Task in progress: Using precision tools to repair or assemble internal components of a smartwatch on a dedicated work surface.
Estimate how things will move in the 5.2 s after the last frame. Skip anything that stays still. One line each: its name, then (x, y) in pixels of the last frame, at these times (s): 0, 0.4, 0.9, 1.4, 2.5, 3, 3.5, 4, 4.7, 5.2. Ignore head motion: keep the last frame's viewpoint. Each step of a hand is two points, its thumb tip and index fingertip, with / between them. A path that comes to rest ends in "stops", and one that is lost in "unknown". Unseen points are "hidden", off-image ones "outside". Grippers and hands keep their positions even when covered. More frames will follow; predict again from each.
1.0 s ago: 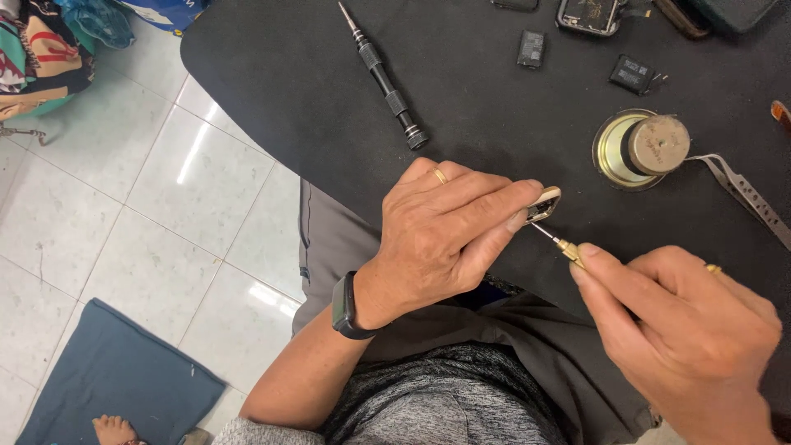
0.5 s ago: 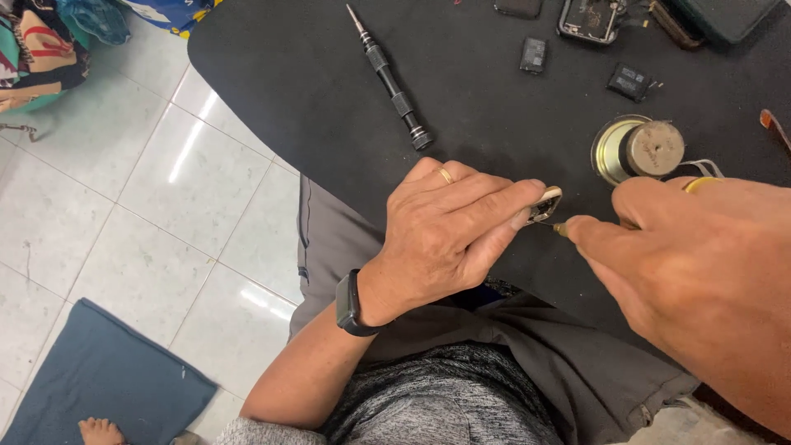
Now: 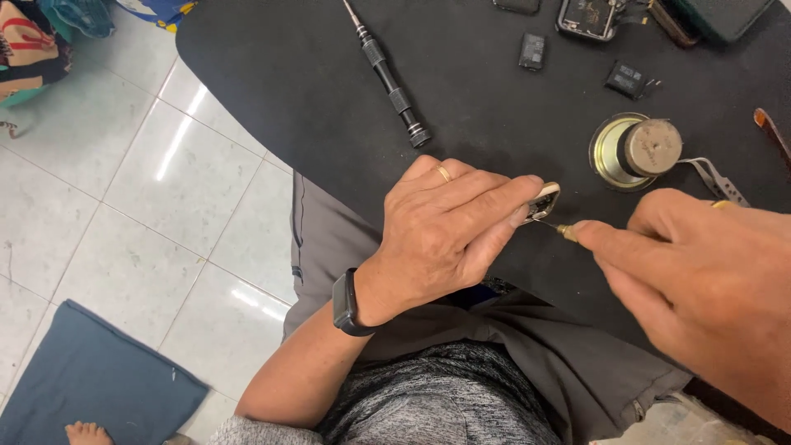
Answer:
brass-handled precision pick tool: (570, 232) (592, 241) (595, 256) (584, 252) (580, 250) (578, 249) (574, 244) (589, 253) (590, 250) (586, 241)
left hand: (523, 197)/(535, 183) (523, 194)/(535, 181) (521, 190)/(535, 178) (523, 190)/(536, 177) (523, 191)/(536, 177) (524, 193)/(537, 177) (525, 200)/(538, 182) (523, 198)/(535, 180) (520, 193)/(534, 174) (521, 178)/(535, 163)
right hand: (598, 242)/(576, 229) (587, 249)/(592, 226) (599, 247)/(597, 256) (587, 242)/(591, 242) (585, 236)/(589, 242) (586, 234)/(588, 243) (593, 232)/(589, 246) (601, 233)/(600, 247) (596, 241)/(601, 244) (610, 235)/(601, 252)

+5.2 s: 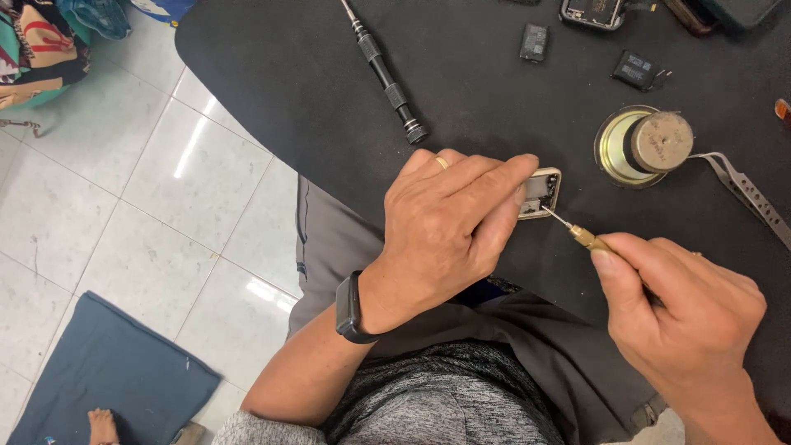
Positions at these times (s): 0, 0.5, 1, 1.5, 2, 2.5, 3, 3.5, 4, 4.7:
gold open smartwatch case: (538, 194) (540, 194) (542, 195) (542, 197) (543, 202) (545, 205) (539, 211) (541, 186) (534, 195) (534, 192)
brass-handled precision pick tool: (590, 242) (586, 246) (579, 240) (577, 240) (575, 242) (589, 252) (604, 253) (618, 258) (580, 243) (569, 236)
left hand: (518, 178)/(531, 163) (522, 172)/(535, 161) (524, 174)/(536, 163) (525, 176)/(535, 164) (526, 176)/(537, 165) (525, 177)/(535, 174) (512, 190)/(530, 187) (517, 171)/(539, 171) (508, 200)/(533, 181) (512, 200)/(534, 180)
right hand: (615, 236)/(605, 253) (600, 242)/(596, 235) (588, 241)/(589, 231) (586, 241)/(588, 231) (585, 241)/(587, 232) (603, 245)/(602, 241) (623, 249)/(618, 247) (643, 252)/(634, 245) (598, 235)/(595, 246) (589, 228)/(584, 245)

